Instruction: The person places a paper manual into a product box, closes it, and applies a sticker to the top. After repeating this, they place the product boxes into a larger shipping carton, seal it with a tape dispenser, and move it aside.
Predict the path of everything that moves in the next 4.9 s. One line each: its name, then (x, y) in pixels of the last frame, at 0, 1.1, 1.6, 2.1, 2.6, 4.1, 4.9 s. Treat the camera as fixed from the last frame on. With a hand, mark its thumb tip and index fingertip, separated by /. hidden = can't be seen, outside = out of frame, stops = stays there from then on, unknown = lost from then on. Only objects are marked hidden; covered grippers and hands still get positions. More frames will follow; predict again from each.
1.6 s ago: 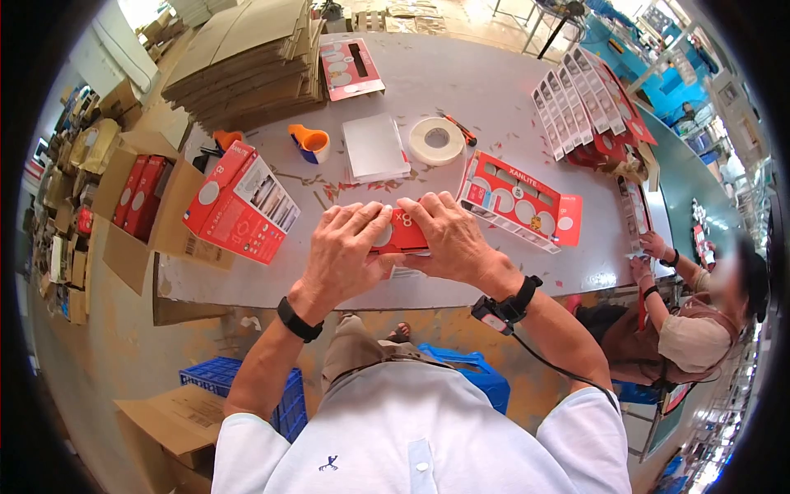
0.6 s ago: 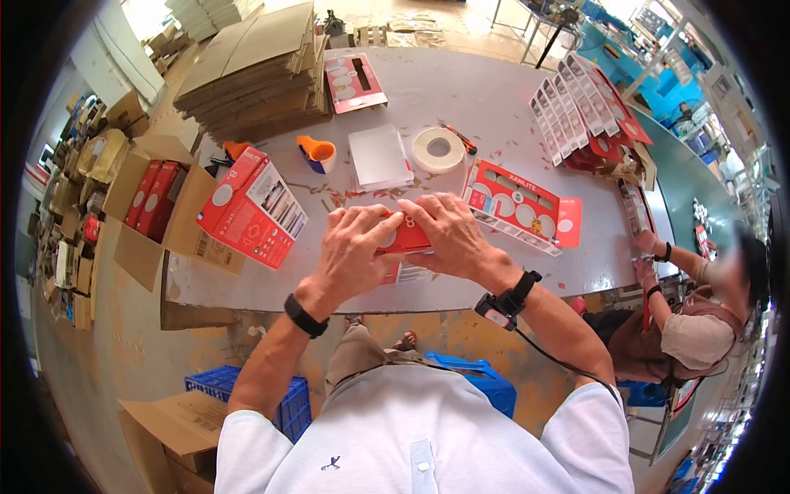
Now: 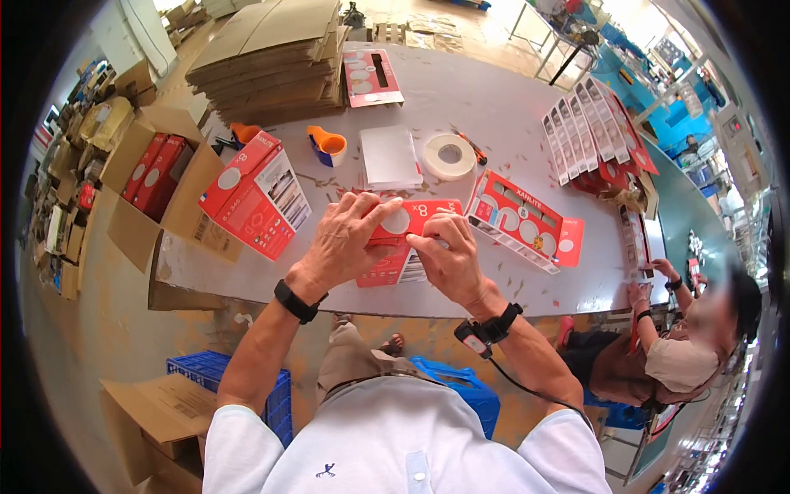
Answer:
red Xanlite product box: (401, 241) (412, 240) (366, 244) (274, 210) (272, 217) (270, 224) (270, 224)
sticker roll with white backing strip: (448, 156) (448, 156) (448, 156) (448, 156) (450, 151) (453, 141) (455, 139)
left hand: (388, 251)/(399, 201) (400, 261)/(402, 211) (359, 262)/(351, 220) (262, 197)/(258, 157) (269, 196)/(268, 163) (422, 238)/(422, 240) (422, 240)/(421, 243)
right hand: (419, 247)/(412, 240) (417, 267)/(420, 205) (392, 259)/(390, 208) (433, 275)/(438, 262) (446, 234)/(446, 230) (436, 227)/(434, 237) (434, 236)/(434, 230)

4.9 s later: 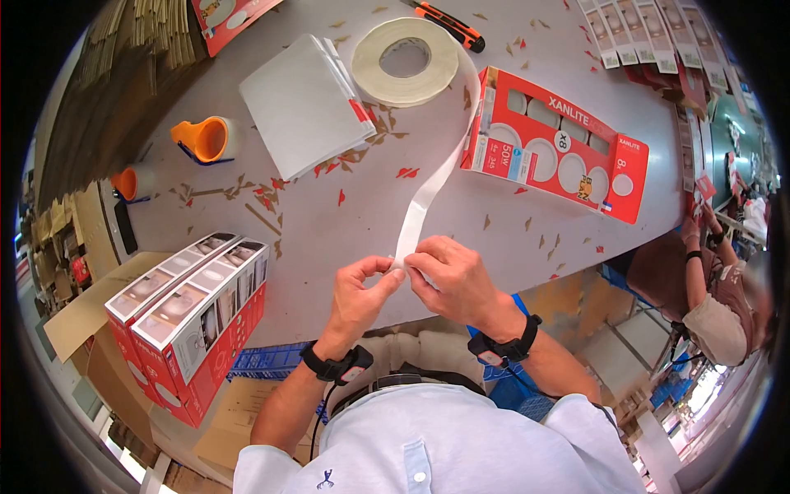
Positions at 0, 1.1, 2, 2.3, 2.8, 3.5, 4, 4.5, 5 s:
sticker roll with white backing strip: (405, 62) (402, 68) (399, 67) (394, 65) (394, 64) (397, 61) (393, 83) (399, 83) (355, 99)
left hand: (399, 272)/(400, 269) (394, 288)/(398, 284) (406, 280)/(399, 263) (403, 277)/(383, 243) (390, 274)/(389, 259) (382, 267)/(389, 270) (370, 370)/(420, 387) (387, 399)/(393, 393) (287, 438)/(252, 421)
right hand: (416, 272)/(413, 264) (460, 259)/(460, 261) (426, 248)/(422, 250) (431, 257)/(427, 258) (405, 252)/(401, 251) (423, 254)/(422, 250) (444, 378)/(440, 401) (449, 386)/(445, 376) (351, 430)/(360, 428)

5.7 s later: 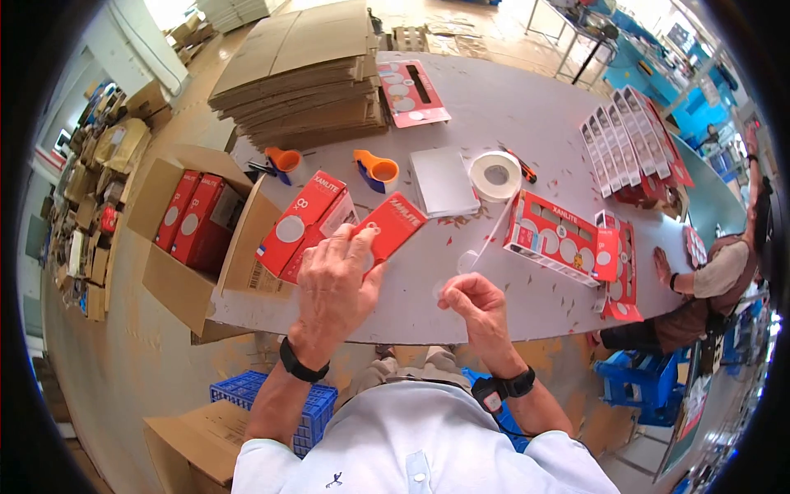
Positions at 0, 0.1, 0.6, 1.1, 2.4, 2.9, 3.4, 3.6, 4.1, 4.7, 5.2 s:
red Xanlite product box: (385, 232) (407, 239) (422, 244) (424, 246) (422, 249) (405, 252) (198, 107) (153, 167) (155, 218) (216, 216) (216, 216)
left hand: (378, 268)/(369, 232) (399, 271)/(393, 235) (405, 282)/(408, 248) (403, 281)/(409, 260) (411, 282)/(409, 248) (292, 299)/(260, 269) (221, 294)/(213, 278) (223, 297)/(214, 278) (225, 298)/(214, 279) (226, 323)/(218, 316) (461, 286)/(466, 268)
right hand: (450, 293)/(447, 293) (452, 285)/(449, 285) (430, 276)/(426, 276) (426, 272)/(422, 272) (430, 239)/(441, 191) (441, 254)/(414, 205) (255, 4)/outside (133, 113)/(109, 92) (147, 200)/(117, 195) (216, 117)/(216, 94) (499, 293)/(497, 293)

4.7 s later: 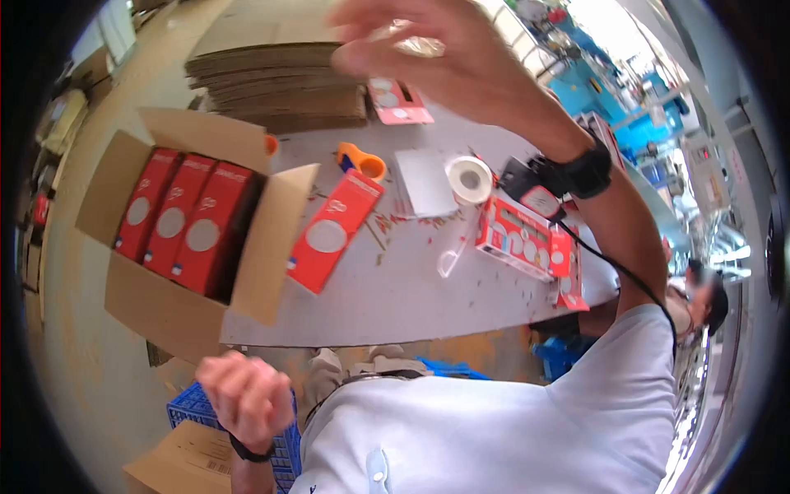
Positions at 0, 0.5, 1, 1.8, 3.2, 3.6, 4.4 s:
sticker roll with white backing strip: (469, 179) (469, 179) (471, 180) (461, 183) (477, 165) stops
left hand: (273, 363)/(272, 360) (452, 285)/(457, 269) (446, 276)/(446, 275) (442, 271)/(442, 269) (445, 287)/(444, 289) (462, 285)/(460, 285) (450, 295)/(448, 295)
right hand: (345, 83)/(334, 48) (486, 291)/(483, 291) (484, 259)/(486, 253) (475, 187)/(486, 181) (479, 241)/(477, 254) (465, 270)/(462, 279) (460, 281)/(459, 284)

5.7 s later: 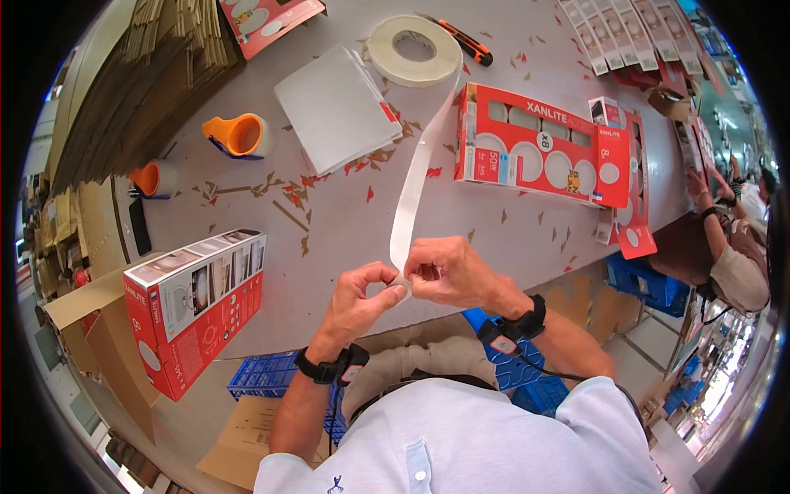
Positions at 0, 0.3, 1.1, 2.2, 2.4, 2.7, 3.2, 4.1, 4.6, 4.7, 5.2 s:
red Xanlite product box: (195, 311) (195, 311) (195, 311) (195, 311) (195, 311) (195, 311) (195, 311) (195, 311) (187, 301) (199, 286) (226, 280)
left hand: (402, 291)/(403, 288) (382, 285)/(386, 280) (393, 268)/(389, 244) (399, 265)/(397, 258) (401, 268)/(400, 274) (392, 265)/(397, 267) (358, 313)/(396, 334) (337, 376)/(342, 373) (182, 375)/(130, 371) (168, 358)/(117, 347) (202, 405)/(145, 386)
right hand: (414, 278)/(415, 276) (439, 249)/(440, 253) (408, 237)/(407, 242) (410, 238)/(408, 241) (411, 241)/(408, 242) (417, 246)/(414, 247) (416, 296)/(412, 299) (359, 373)/(358, 360) (337, 363)/(340, 354) (337, 365)/(339, 353) (317, 406)/(313, 400)

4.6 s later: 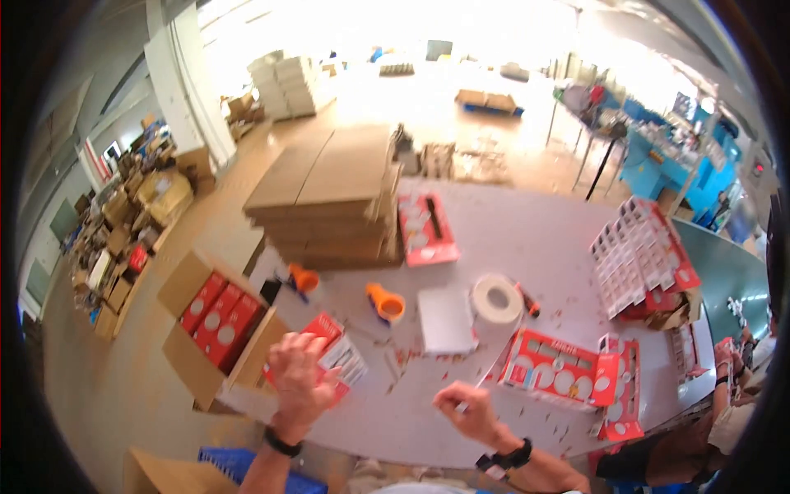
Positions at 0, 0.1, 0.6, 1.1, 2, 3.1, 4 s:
red Xanlite product box: (321, 358) (326, 360) (363, 363) (404, 387) (409, 387) (410, 387) (343, 310)
left hand: (340, 371)/(324, 342) (318, 364)/(299, 330) (340, 390)/(336, 352) (377, 416)/(382, 385) (379, 417)/(384, 406) (377, 415)/(376, 391) (219, 353)/(235, 339)
right hand: (434, 403)/(437, 400) (429, 410)/(431, 406) (408, 424)/(406, 422) (402, 420)/(400, 418) (395, 413)/(394, 412) (414, 380)/(435, 345) (357, 294)/(403, 186)

